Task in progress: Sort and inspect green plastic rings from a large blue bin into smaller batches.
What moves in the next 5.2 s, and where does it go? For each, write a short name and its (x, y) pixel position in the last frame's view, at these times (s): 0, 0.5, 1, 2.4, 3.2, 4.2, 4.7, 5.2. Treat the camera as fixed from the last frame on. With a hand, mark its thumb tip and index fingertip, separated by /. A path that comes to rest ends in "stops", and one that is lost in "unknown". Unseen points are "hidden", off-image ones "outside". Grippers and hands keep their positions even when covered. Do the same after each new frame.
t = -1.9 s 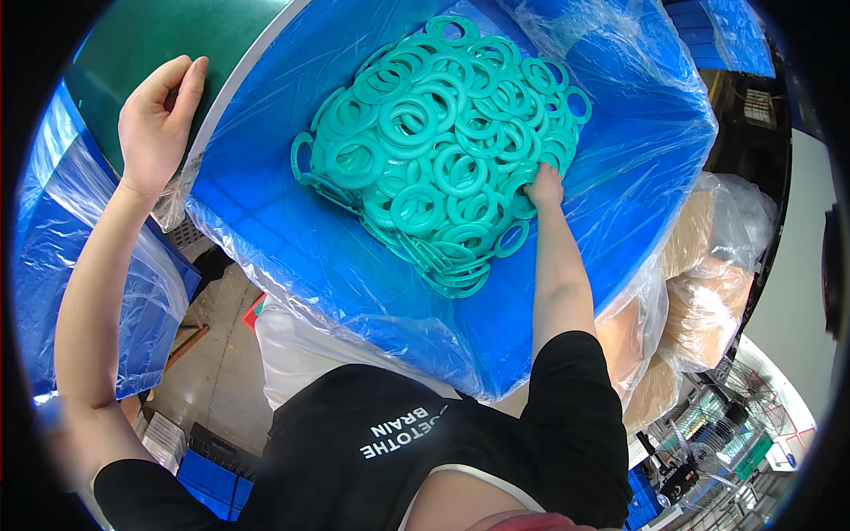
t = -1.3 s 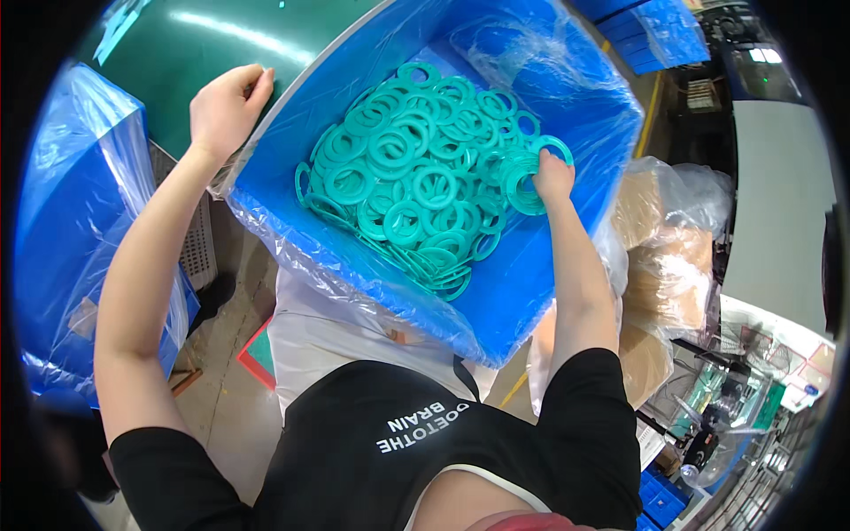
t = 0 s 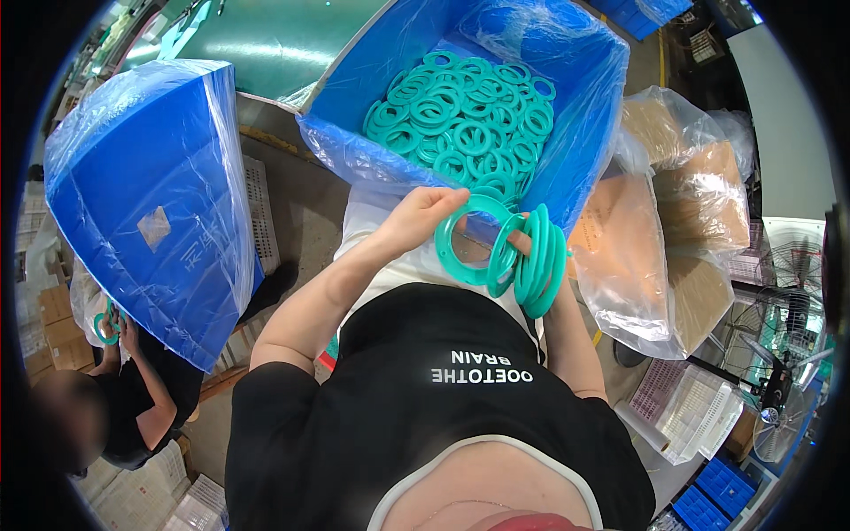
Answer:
bunch of green plastic rings: (521, 255) (504, 252) (508, 262) (520, 262) (525, 274) (524, 259) (543, 276) (507, 279)
left hand: (466, 199)/(467, 223) (452, 213)/(469, 223) (462, 198)/(461, 202) (482, 239)/(489, 237) (469, 205)/(467, 208) (498, 233)/(508, 241) (500, 254)/(511, 245) (491, 237)/(497, 236)
right hand: (510, 229)/(513, 222) (498, 230)/(504, 229) (505, 248)/(516, 247) (525, 236)/(520, 232) (523, 257)/(522, 252) (530, 237)/(529, 230) (530, 240)/(525, 239) (511, 246)/(514, 243)

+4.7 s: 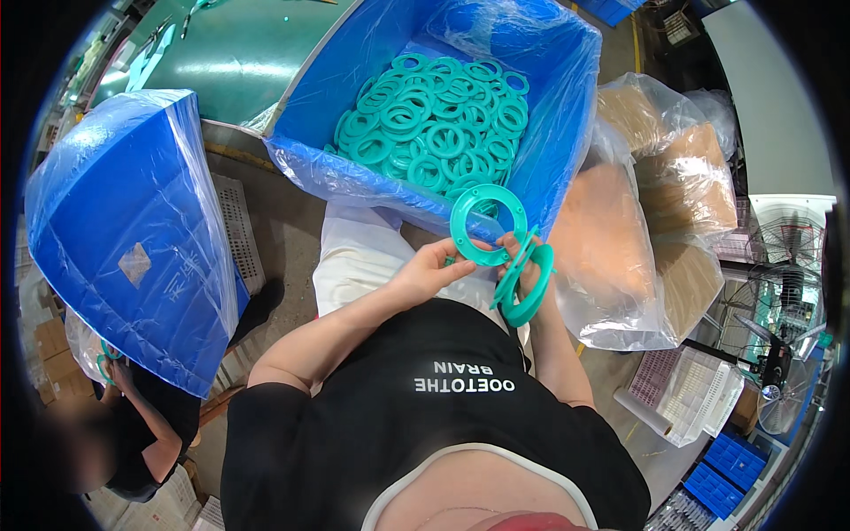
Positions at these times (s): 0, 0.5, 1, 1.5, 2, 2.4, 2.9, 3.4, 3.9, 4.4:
bunch of green plastic rings: (523, 279) (486, 286) (643, 257) (587, 202) (558, 207) (443, 276) (478, 273) (502, 273) (508, 269) (486, 259)
green plastic ring: (487, 224) (480, 222) (653, 190) hidden hidden hidden hidden hidden hidden hidden
left hand: (476, 263)/(487, 251) (466, 245)/(472, 243) (420, 242)/(432, 246) (305, 349)/(311, 348) (308, 360)/(312, 362) (363, 246)/(380, 236) (442, 234)/(456, 240) (447, 230)/(446, 233) (462, 245)/(477, 253) (445, 232)/(460, 245)
right hand: (507, 243)/(502, 243) (487, 252)/(491, 248) (641, 224)/(630, 212) (570, 177)/(556, 167) (529, 179)/(514, 170) (438, 250)/(439, 230) (477, 254)/(482, 247) (507, 251)/(506, 252) (514, 243)/(512, 229) (498, 235)/(489, 230)

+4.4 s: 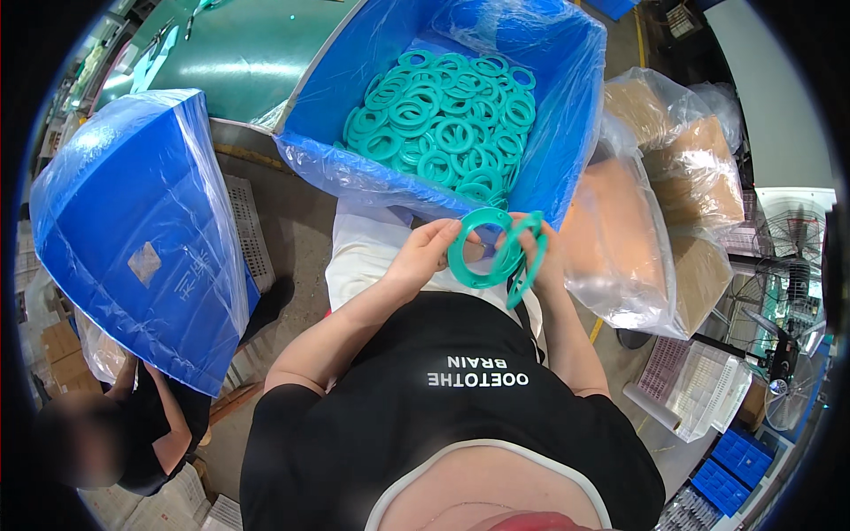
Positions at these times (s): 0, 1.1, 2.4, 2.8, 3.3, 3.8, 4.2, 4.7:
bunch of green plastic rings: (501, 252) (500, 285) (540, 267) (530, 283) (634, 265) (513, 242) (505, 217) (496, 223)
green plastic ring: hidden (476, 284) (501, 237) (483, 230) (676, 191) hidden hidden hidden
left hand: (460, 226)/(475, 238) (473, 256)/(468, 258) (476, 233)/(489, 246) (455, 222)/(454, 226) (440, 202)/(448, 213) (487, 248)/(495, 251) (493, 254)/(501, 240) (478, 243)/(482, 245)
right hand: (511, 228)/(503, 224) (490, 257)/(487, 259) (523, 219)/(520, 231) (515, 230)/(513, 237) (632, 215)/(621, 212) (517, 223)/(513, 217) (527, 218)/(513, 229) (512, 239)/(501, 247)

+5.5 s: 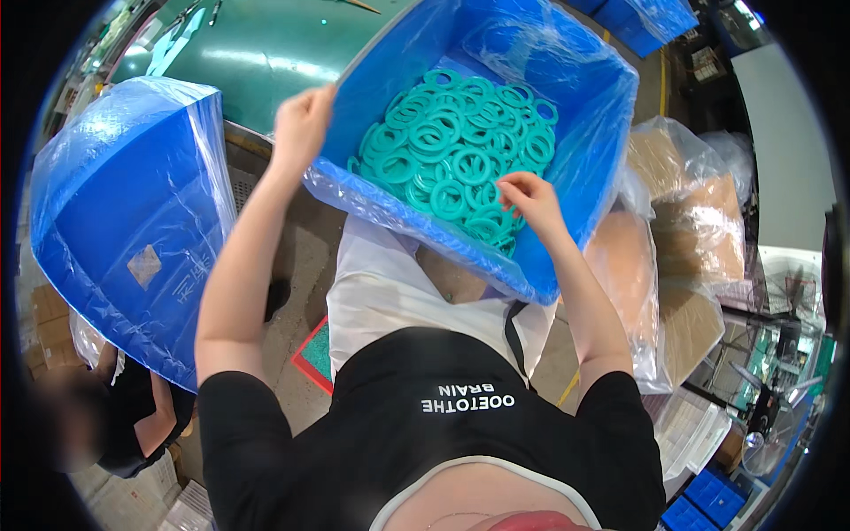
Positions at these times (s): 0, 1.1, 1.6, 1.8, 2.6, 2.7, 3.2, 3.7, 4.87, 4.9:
bunch of green plastic rings: hidden (438, 174) (443, 185) (475, 161) (526, 295) (525, 299) (525, 308) (588, 297) (523, 287) (521, 286)
left hand: (340, 98)/(329, 124) (309, 87)/(298, 106) (311, 84)/(301, 103) (304, 81)/(297, 99) (468, 253)/(474, 259) (466, 265)/(474, 270) (468, 262)/(464, 262) (471, 270)/(478, 276) (477, 272)/(471, 271) (476, 269)/(469, 267)
right hand: (505, 186)/(502, 185) (439, 174)/(439, 159) (454, 183)/(461, 170) (484, 158)/(487, 153) (527, 296)/(525, 291) (525, 300)/(522, 296) (522, 314)/(519, 304) (619, 287)/(602, 282) (546, 285)/(535, 275) (542, 286)/(532, 276)

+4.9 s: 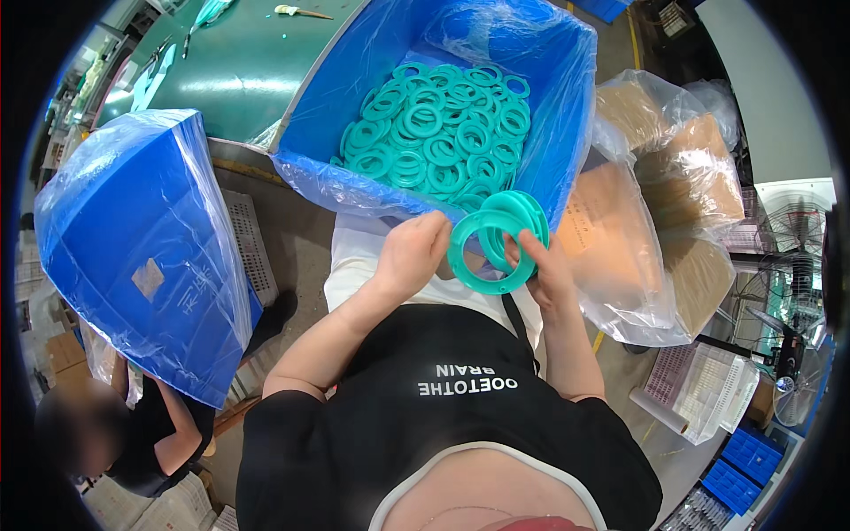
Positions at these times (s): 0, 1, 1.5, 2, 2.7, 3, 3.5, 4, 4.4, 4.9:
bunch of green plastic rings: (499, 239) (619, 217) (482, 250) (573, 224) (519, 229) (512, 234) (524, 234) (556, 221) (552, 209) (501, 222)
green plastic ring: hidden hidden (474, 249) (478, 228) (485, 226) (479, 219) (485, 218) (556, 188) hidden hidden
left hand: (451, 230)/(446, 230) (448, 227)/(457, 242) (453, 223)/(468, 240) (445, 223)/(456, 237) (471, 256)/(484, 249) (484, 261)/(489, 242) (473, 252)/(479, 243) (474, 259)/(490, 250) (478, 255)/(489, 259) (476, 238)/(486, 235)
right hand: (520, 233)/(510, 228) (651, 231)/(631, 222) (467, 295)/(481, 271) (561, 227)/(556, 224) (520, 231)/(515, 236) (508, 236)/(506, 236) (501, 247)/(506, 245) (585, 227)/(577, 220) (589, 217)/(566, 215) (515, 234)/(505, 232)

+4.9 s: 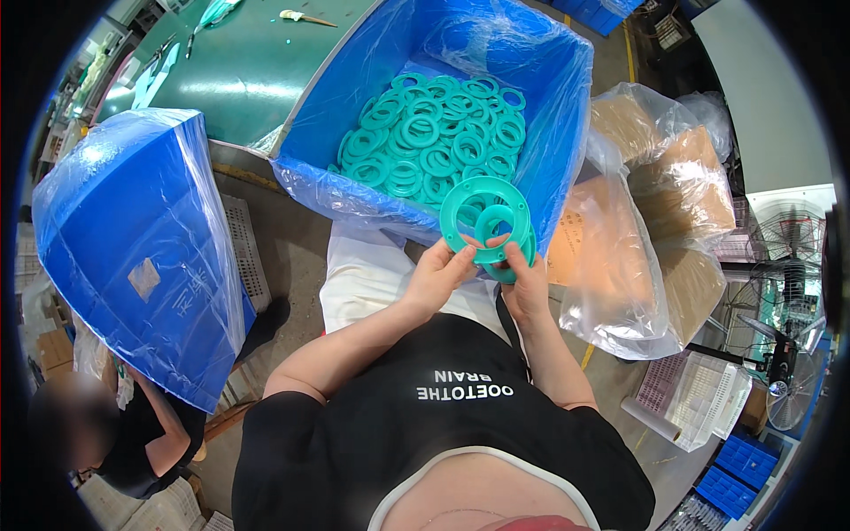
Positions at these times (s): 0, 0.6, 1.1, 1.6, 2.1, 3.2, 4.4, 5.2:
bunch of green plastic rings: (497, 232) (507, 233) (538, 222) (528, 233) (502, 249) (525, 242) (469, 303) (670, 212)
left hand: (472, 248)/(481, 245) (471, 250)/(480, 248) (478, 267)/(492, 257) (468, 245)/(479, 260) (463, 237)/(479, 253) (479, 277)/(495, 274) (480, 275)/(472, 284) (299, 266)/(307, 268)
right hand: (509, 244)/(499, 242) (508, 251)/(507, 246) (567, 235)/(560, 231) (584, 230)/(553, 234) (505, 266)/(506, 262) (570, 237)/(558, 232) (504, 248)/(480, 297) (690, 210)/(674, 205)

